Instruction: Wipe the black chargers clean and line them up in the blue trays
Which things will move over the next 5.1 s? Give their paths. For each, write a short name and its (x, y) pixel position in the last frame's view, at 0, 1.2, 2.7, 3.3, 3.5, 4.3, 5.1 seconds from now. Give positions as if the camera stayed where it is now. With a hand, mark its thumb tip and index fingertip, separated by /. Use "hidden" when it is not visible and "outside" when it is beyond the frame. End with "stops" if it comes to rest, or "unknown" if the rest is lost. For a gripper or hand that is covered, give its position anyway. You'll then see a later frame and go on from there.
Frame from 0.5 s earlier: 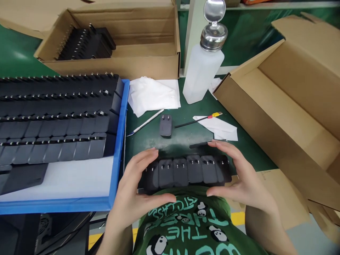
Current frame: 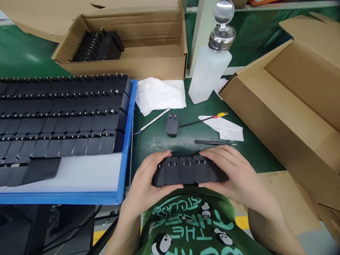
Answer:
white wiping cloth: (223, 127) (229, 126) (220, 60) (215, 57) (215, 56) (224, 63) (245, 172)
translucent dispenser bottle with metal cap: (210, 69) (210, 69) (221, 8) (224, 5) (226, 1) (219, 24) (203, 66)
left hand: (180, 183)/(171, 153) (153, 185)/(138, 166) (189, 44)/outside (190, 22)/outside (193, 2)/outside (193, 60)/(199, 18) (186, 194)/(187, 146)
right hand: (198, 182)/(200, 156) (237, 124)/(238, 127) (239, 29)/(230, 34) (244, 13)/(226, 22) (242, 16)/(227, 21) (231, 59)/(236, 31) (252, 195)/(250, 184)

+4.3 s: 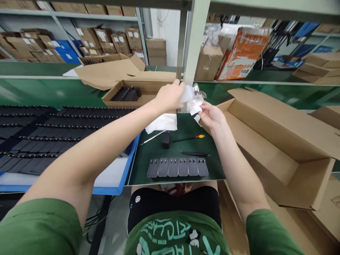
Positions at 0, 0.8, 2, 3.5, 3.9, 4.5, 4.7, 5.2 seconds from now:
white wiping cloth: (195, 107) (215, 172) (184, 173) (158, 172) (169, 142) (159, 155) (165, 144) (171, 157)
translucent dispenser bottle with metal cap: (189, 94) (186, 108) stops
left hand: (179, 105)/(181, 91) (170, 169)/(172, 139) (178, 171)/(179, 157) (153, 176)/(149, 146) (170, 197)/(184, 191) (172, 188)/(192, 185) (172, 187)/(192, 185) (170, 200)/(192, 182)
right hand: (197, 105)/(197, 96) (222, 192)/(214, 175) (181, 189)/(175, 179) (172, 179)/(161, 182) (177, 144)/(166, 147) (169, 153)/(161, 159) (165, 144)/(163, 145) (169, 157)/(173, 157)

